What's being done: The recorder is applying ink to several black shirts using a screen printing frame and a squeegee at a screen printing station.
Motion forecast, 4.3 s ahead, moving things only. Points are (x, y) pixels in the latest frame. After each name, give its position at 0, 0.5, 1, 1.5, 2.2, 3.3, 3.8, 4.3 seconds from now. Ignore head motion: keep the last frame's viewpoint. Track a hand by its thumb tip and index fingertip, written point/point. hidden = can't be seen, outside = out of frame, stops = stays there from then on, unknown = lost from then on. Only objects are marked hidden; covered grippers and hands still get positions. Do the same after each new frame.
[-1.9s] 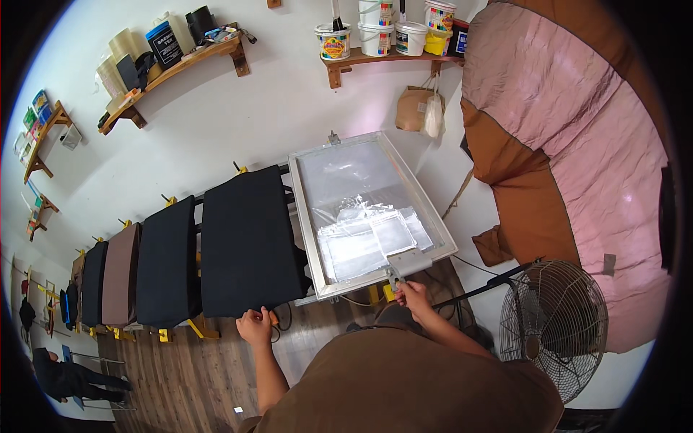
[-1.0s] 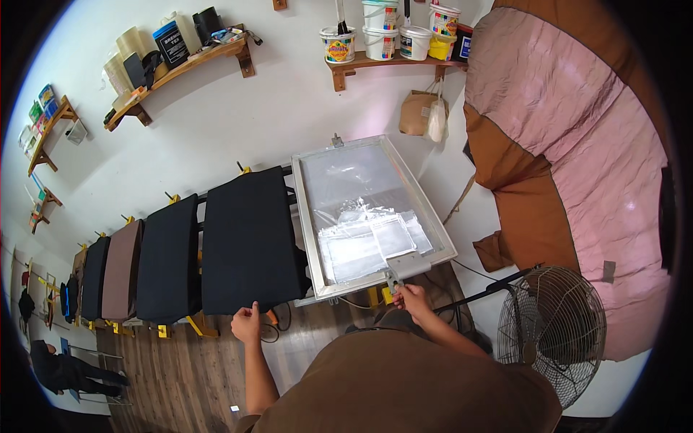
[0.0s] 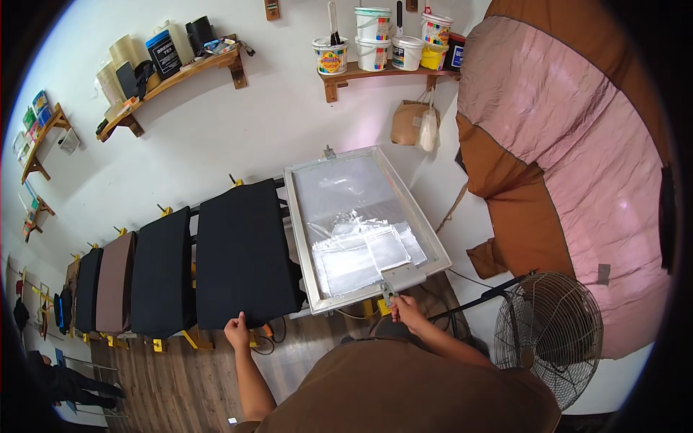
left hand: (241, 311)/(243, 323) (241, 314)/(242, 325) (239, 315)/(242, 326) (248, 313)/(248, 326) (220, 324)/(231, 329) (224, 319)/(229, 330) stops

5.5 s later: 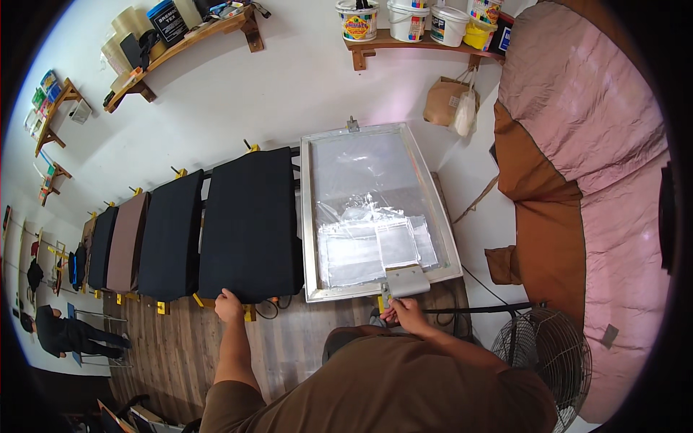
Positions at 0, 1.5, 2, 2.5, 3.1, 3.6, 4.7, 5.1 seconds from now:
small aluminum-handled squeegee: (407, 280) (407, 280) (407, 280) (407, 283) (404, 257) (397, 258) (392, 223) (392, 227)
left hand: (223, 286)/(229, 299) (222, 288)/(224, 294) (224, 286)/(227, 294) (231, 287)/(233, 300) (227, 287)/(230, 302) (395, 271)/(391, 247) (388, 235)/(384, 228) (388, 236)/(384, 232)
right hand: (391, 299)/(386, 310) (390, 299)/(386, 309) (394, 312)/(399, 314) (414, 292)/(408, 274) (410, 260)/(408, 255) (404, 263)/(403, 256) (399, 232)/(399, 228) (399, 234)/(398, 230)

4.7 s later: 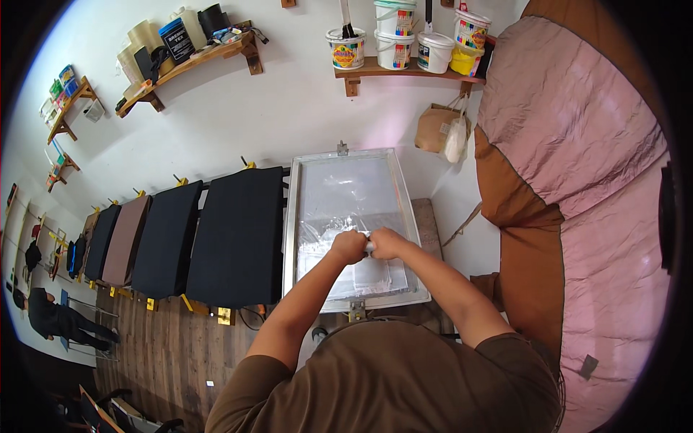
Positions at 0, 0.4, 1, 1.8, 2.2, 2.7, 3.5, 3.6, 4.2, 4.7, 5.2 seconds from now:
small aluminum-handled squeegee: (370, 245) (371, 248) (376, 280) (375, 259) (376, 283) (373, 246) (375, 278) (375, 278) (373, 238) (372, 241) (376, 273)
left hand: (365, 256)/(362, 248) (365, 256)/(362, 252) (369, 282)/(364, 281) (363, 262)/(365, 260) (365, 285)/(364, 284) (361, 251)/(364, 248) (365, 283)/(362, 280) (364, 283)/(363, 281) (362, 243)/(364, 240) (361, 246)/(361, 244) (363, 274)/(365, 272)
right hand: (376, 253)/(377, 249) (376, 255)/(376, 251) (382, 285)/(384, 282) (379, 262)/(378, 259) (383, 287)/(382, 282) (378, 252)/(379, 248) (381, 285)/(384, 280) (381, 286)/(385, 281) (379, 244)/(380, 239) (376, 247)/(379, 243) (383, 274)/(382, 272)

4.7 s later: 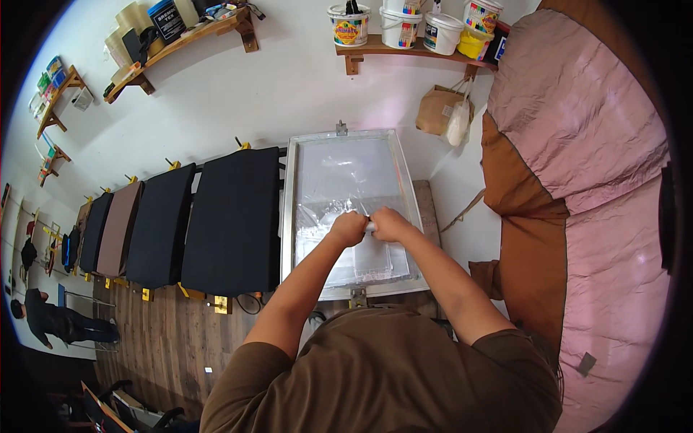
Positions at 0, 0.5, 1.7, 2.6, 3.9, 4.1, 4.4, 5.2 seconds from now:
small aluminum-handled squeegee: (371, 226) (375, 259) (378, 270) (379, 270) (377, 265) (374, 242) (371, 233) (376, 263)
left hand: (361, 232)/(361, 230) (363, 261)/(365, 260) (366, 272)/(366, 270) (366, 271)/(367, 269) (366, 268)/(365, 266) (363, 246)/(362, 245) (362, 237)/(362, 233) (366, 266)/(364, 266)
right hand: (377, 233)/(379, 230) (383, 262)/(382, 260) (385, 275)/(385, 268) (384, 275)/(384, 269) (384, 270)/(385, 266) (380, 248)/(381, 245) (377, 237)/(376, 233) (382, 269)/(384, 263)

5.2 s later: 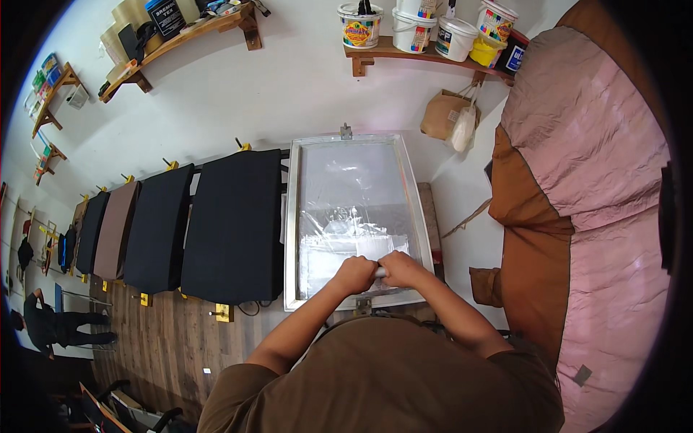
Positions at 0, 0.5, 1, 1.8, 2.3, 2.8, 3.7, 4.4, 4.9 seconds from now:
small aluminum-handled squeegee: (380, 272) (381, 274) (379, 276) (377, 254) (378, 247) (378, 248) (379, 253) (380, 274) (375, 247)
left hand: (371, 275)/(369, 274) (371, 279)/(368, 278) (371, 282)/(367, 279) (367, 255)/(368, 253) (369, 249)/(368, 248) (369, 251)/(367, 249) (370, 261)/(369, 256) (372, 276)/(368, 274) (366, 249)/(366, 247)
right hand: (387, 277)/(388, 271) (386, 284)/(390, 278) (385, 285)/(389, 279) (382, 257)/(382, 251) (384, 254)/(386, 250) (383, 254)/(385, 250) (385, 261)/(385, 256) (386, 281)/(390, 275) (379, 250)/(381, 246)

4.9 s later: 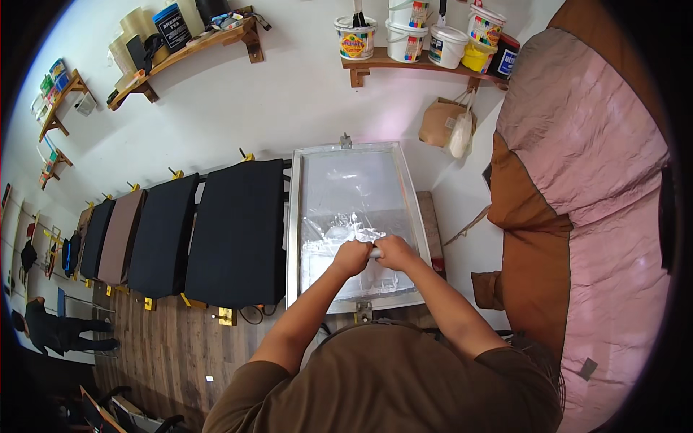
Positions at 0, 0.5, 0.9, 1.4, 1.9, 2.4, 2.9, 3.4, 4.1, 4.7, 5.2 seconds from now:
small aluminum-handled squeegee: (376, 252) (379, 278) (376, 244) (379, 281) (375, 244) (381, 267) (380, 273) (382, 285) (378, 294) (382, 297) (381, 301)
left hand: (367, 255)/(367, 252) (373, 284)/(368, 282) (368, 250)/(368, 246) (370, 283)/(367, 280) (368, 249)/(366, 245) (373, 271)/(372, 269) (371, 278)/(369, 277) (374, 288)/(371, 286) (373, 312)/(368, 285) (222, 307)/(223, 316) (218, 305)/(218, 312)
right hand: (379, 256)/(382, 252) (383, 286)/(388, 279) (382, 254)/(383, 249) (384, 286)/(388, 280) (378, 250)/(381, 246) (385, 275)/(387, 268) (385, 281)/(388, 273) (388, 292)/(390, 285) (386, 299)/(385, 289) (387, 307)/(386, 293) (386, 318)/(393, 306)

